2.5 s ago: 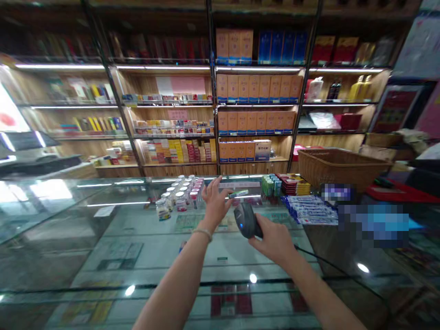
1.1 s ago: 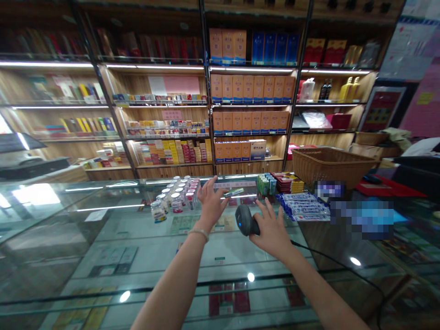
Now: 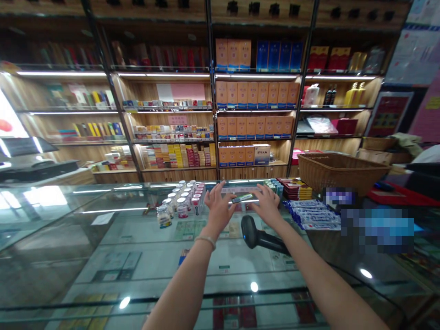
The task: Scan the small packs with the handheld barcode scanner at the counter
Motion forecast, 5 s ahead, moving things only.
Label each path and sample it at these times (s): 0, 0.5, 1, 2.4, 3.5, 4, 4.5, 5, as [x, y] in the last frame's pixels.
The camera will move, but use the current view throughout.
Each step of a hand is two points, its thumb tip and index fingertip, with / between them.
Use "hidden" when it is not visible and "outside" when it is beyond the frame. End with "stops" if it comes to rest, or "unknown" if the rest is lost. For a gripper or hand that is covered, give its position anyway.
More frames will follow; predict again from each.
small green gum pack: [243, 197] [245, 198] [247, 200] [210, 203] [211, 199] stops
left hand: [235, 204]/[234, 199] [241, 206]/[240, 203] [241, 202]/[241, 196] [206, 198]/[205, 198] [205, 198]/[208, 195] [205, 196]/[209, 196] [205, 195]/[208, 194] [206, 191]/[210, 191]
right hand: [252, 203]/[249, 195] [251, 197]/[250, 193] [250, 200]/[249, 197] [213, 199]/[214, 197] [215, 199]/[214, 192] [216, 197]/[215, 192] [219, 197]/[212, 192] [215, 193]/[214, 193]

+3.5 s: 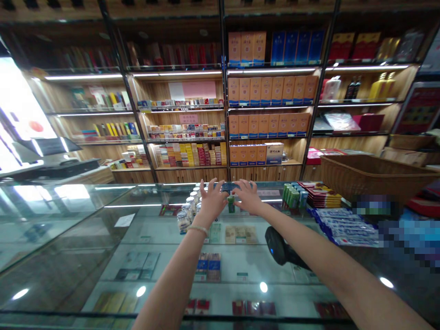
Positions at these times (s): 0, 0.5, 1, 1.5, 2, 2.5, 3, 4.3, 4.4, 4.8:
small green gum pack: [231, 204] [231, 203] [230, 200] [230, 200] [228, 197] [228, 195] [228, 195] hidden hidden hidden
left hand: [225, 201]/[227, 199] [224, 200]/[228, 200] [224, 199]/[227, 197] [225, 194]/[228, 194] [224, 191]/[227, 190] [223, 189]/[227, 187] [222, 191]/[225, 190] [244, 194]/[243, 180] [249, 196]/[248, 182] [265, 195]/[265, 181]
right hand: [234, 202]/[233, 195] [234, 200]/[233, 194] [238, 200]/[231, 195] [234, 196]/[232, 196] [231, 191]/[231, 191] [231, 191]/[229, 190] [232, 194]/[229, 189] [255, 196]/[251, 181] [259, 198]/[256, 182] [282, 198]/[278, 181]

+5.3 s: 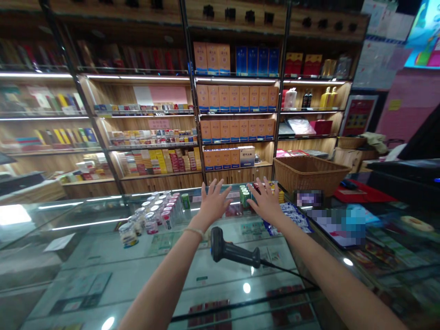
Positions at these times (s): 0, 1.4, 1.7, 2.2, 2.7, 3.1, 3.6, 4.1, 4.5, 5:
small green gum pack: [245, 198] [245, 198] [247, 200] [248, 202] [238, 212] [224, 220] [223, 220] [223, 212] [221, 206] [222, 211]
left hand: [230, 200]/[231, 189] [242, 203]/[246, 195] [242, 200]/[244, 198] [242, 202]/[245, 199] [233, 208]/[235, 207] [219, 212]/[221, 212] [220, 215]/[220, 212] [218, 215]/[219, 210] [215, 212]/[214, 210] [215, 212]/[214, 214]
right hand: [249, 199]/[248, 185] [250, 204]/[249, 193] [251, 200]/[249, 196] [251, 200]/[250, 198] [241, 208]/[240, 205] [227, 212]/[228, 210] [227, 213]/[225, 210] [230, 208]/[228, 207] [232, 205]/[232, 204] [234, 211]/[230, 205]

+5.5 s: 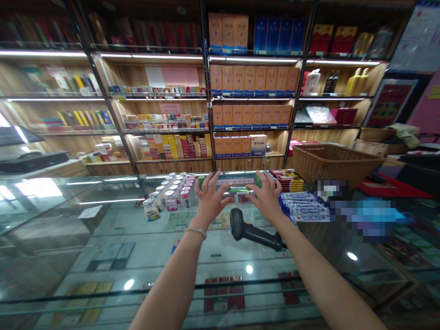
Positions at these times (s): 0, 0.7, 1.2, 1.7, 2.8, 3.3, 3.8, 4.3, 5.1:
black handheld barcode scanner: [252, 232] [252, 232] [252, 232] [254, 219] [253, 224] [251, 232] stops
left hand: [230, 197]/[229, 187] [230, 197]/[228, 193] [230, 198]/[228, 194] [227, 198]/[227, 193] [227, 196]/[226, 192] [227, 196]/[226, 192] [228, 196]/[227, 192] [230, 197]/[230, 192] [236, 197]/[237, 192]
right hand: [248, 195]/[247, 188] [245, 200]/[248, 184] [241, 240]/[245, 217] [254, 228]/[252, 217] [253, 231]/[252, 223] [248, 241]/[250, 228] [243, 190]/[250, 181] [246, 191]/[248, 192] [244, 196]/[240, 188]

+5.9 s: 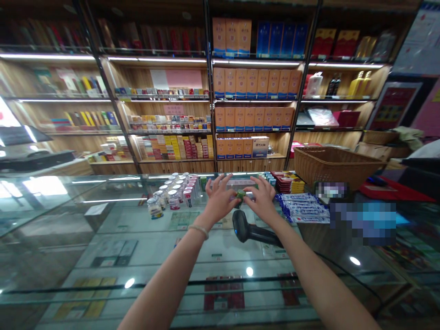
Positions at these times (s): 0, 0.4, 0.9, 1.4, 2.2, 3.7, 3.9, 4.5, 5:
small green gum pack: [240, 196] [235, 203] [231, 206] [222, 206] [205, 197] [202, 189] stops
left hand: [238, 200]/[236, 199] [232, 206]/[231, 204] [230, 209]/[228, 207] [221, 208]/[219, 207] [201, 198]/[197, 180] [200, 199]/[198, 185] [200, 199]/[199, 185] [203, 199]/[202, 184] [213, 198]/[213, 184]
right hand: [246, 196]/[243, 193] [240, 202]/[238, 199] [237, 202]/[234, 201] [225, 202]/[227, 200] [207, 194]/[209, 193] [204, 184]/[205, 184] [204, 184]/[205, 183] [211, 192]/[204, 176] [229, 191]/[225, 174]

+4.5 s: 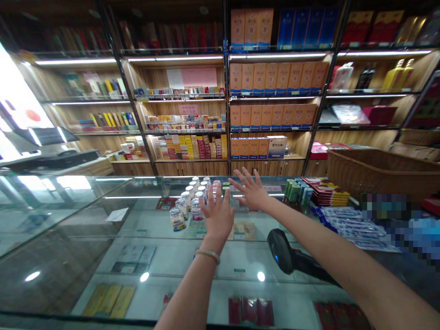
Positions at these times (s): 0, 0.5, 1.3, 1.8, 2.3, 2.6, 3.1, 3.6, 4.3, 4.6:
small green gum pack: hidden hidden hidden [294, 189] [294, 189] [294, 189] [294, 189] [295, 189] [294, 193] [292, 200]
left hand: [230, 208]/[229, 190] [242, 208]/[241, 191] [255, 208]/[256, 195] [273, 194]/[273, 180] [288, 191]/[290, 178] [289, 192]/[291, 179] [289, 191]/[293, 182] [293, 188]/[295, 186] [291, 189]/[292, 188] [288, 196]/[290, 194]
right hand: [236, 199]/[229, 180] [260, 200]/[256, 180] [295, 199]/[292, 182] [305, 194]/[305, 178] [301, 193]/[302, 177] [300, 194]/[299, 179] [298, 195]/[298, 181] [301, 193]/[298, 186] [300, 193]/[298, 187] [298, 199]/[296, 194]

